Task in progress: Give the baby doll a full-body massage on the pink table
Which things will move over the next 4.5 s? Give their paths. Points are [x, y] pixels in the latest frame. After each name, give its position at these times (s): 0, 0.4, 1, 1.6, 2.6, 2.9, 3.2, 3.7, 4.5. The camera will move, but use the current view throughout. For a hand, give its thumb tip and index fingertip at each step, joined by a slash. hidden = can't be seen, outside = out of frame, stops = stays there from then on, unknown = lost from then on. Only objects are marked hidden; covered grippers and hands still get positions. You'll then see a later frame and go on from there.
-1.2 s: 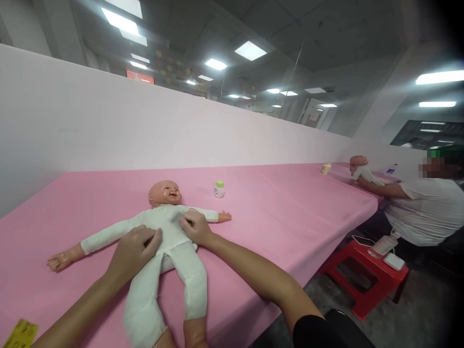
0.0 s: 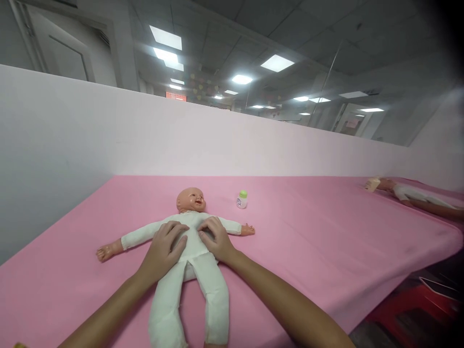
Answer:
left hand: [185, 237]/[190, 231] [189, 241]/[194, 223] stops
right hand: [201, 233]/[199, 233] [198, 236]/[194, 223] [198, 235]/[197, 218] [196, 242]/[194, 219] stops

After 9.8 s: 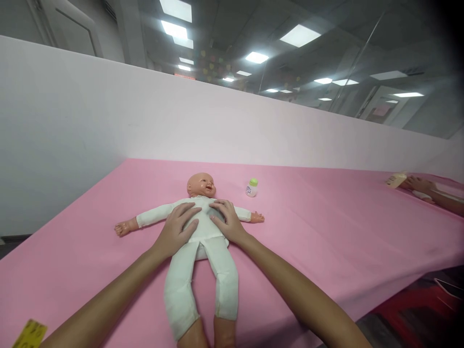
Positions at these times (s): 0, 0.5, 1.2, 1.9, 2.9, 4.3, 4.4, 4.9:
left hand: [197, 220]/[202, 210] [193, 218]/[197, 210] [192, 228]/[195, 216] [193, 230]/[196, 225] [197, 229]/[203, 218] unknown
right hand: [212, 216]/[209, 205] [211, 217]/[209, 206] [208, 228]/[207, 207] [211, 223]/[203, 216] [207, 230]/[204, 214] [226, 207]/[233, 199] [231, 206]/[238, 200] [238, 200]/[239, 199]

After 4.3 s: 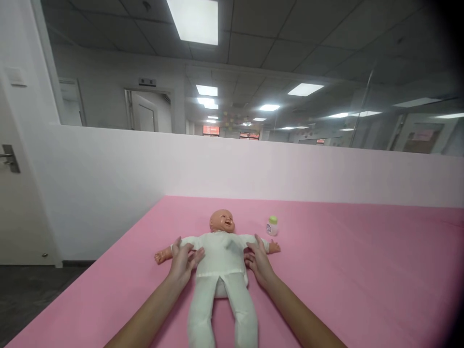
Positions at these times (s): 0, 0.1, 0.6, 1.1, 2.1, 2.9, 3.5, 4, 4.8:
right hand: [248, 243]/[255, 235] [253, 242]/[260, 236] [260, 236]/[261, 236] [252, 236]/[252, 232] [247, 243]/[249, 231] [243, 253]/[233, 242] [243, 255]/[233, 242] [243, 254]/[233, 242] [257, 237]/[257, 234]

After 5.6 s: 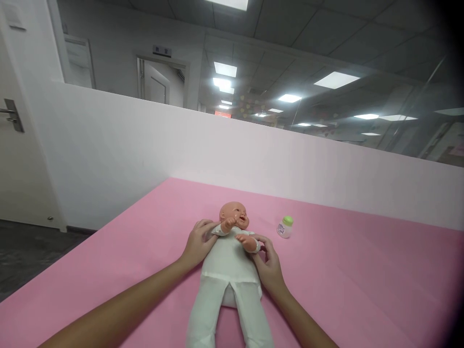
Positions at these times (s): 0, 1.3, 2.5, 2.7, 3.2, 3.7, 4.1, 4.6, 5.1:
left hand: [217, 234]/[222, 224] [215, 226]/[215, 224] [210, 221]/[204, 222] [211, 224]/[210, 220] [216, 232]/[221, 224] [211, 224]/[210, 221] [215, 231]/[219, 221] [212, 224]/[208, 220] [215, 231]/[215, 226]
right hand: [253, 248]/[252, 238] [263, 240]/[261, 234] [268, 240]/[269, 237] [263, 241]/[267, 235] [254, 250]/[252, 238] [263, 241]/[265, 235] [255, 250]/[251, 240] [264, 240]/[265, 235] [256, 246]/[255, 236]

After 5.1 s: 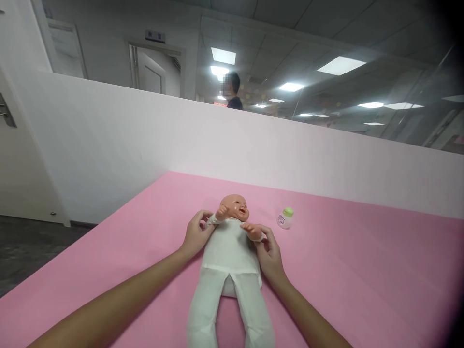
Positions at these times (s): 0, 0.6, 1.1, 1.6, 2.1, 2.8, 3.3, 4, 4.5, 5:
left hand: [215, 223]/[214, 218] [215, 223]/[219, 216] [210, 216]/[204, 208] [213, 226]/[223, 216] [205, 212]/[203, 214] [215, 223]/[219, 213] [209, 214]/[206, 217] [212, 217]/[210, 213] [216, 222]/[221, 212] [212, 221]/[214, 213]
right hand: [256, 237]/[254, 227] [253, 241]/[251, 230] [260, 233]/[261, 225] [253, 245]/[246, 234] [267, 230]/[268, 227] [254, 241]/[252, 230] [263, 231]/[265, 226] [262, 231]/[262, 226] [253, 242]/[251, 232] [262, 232]/[261, 226]

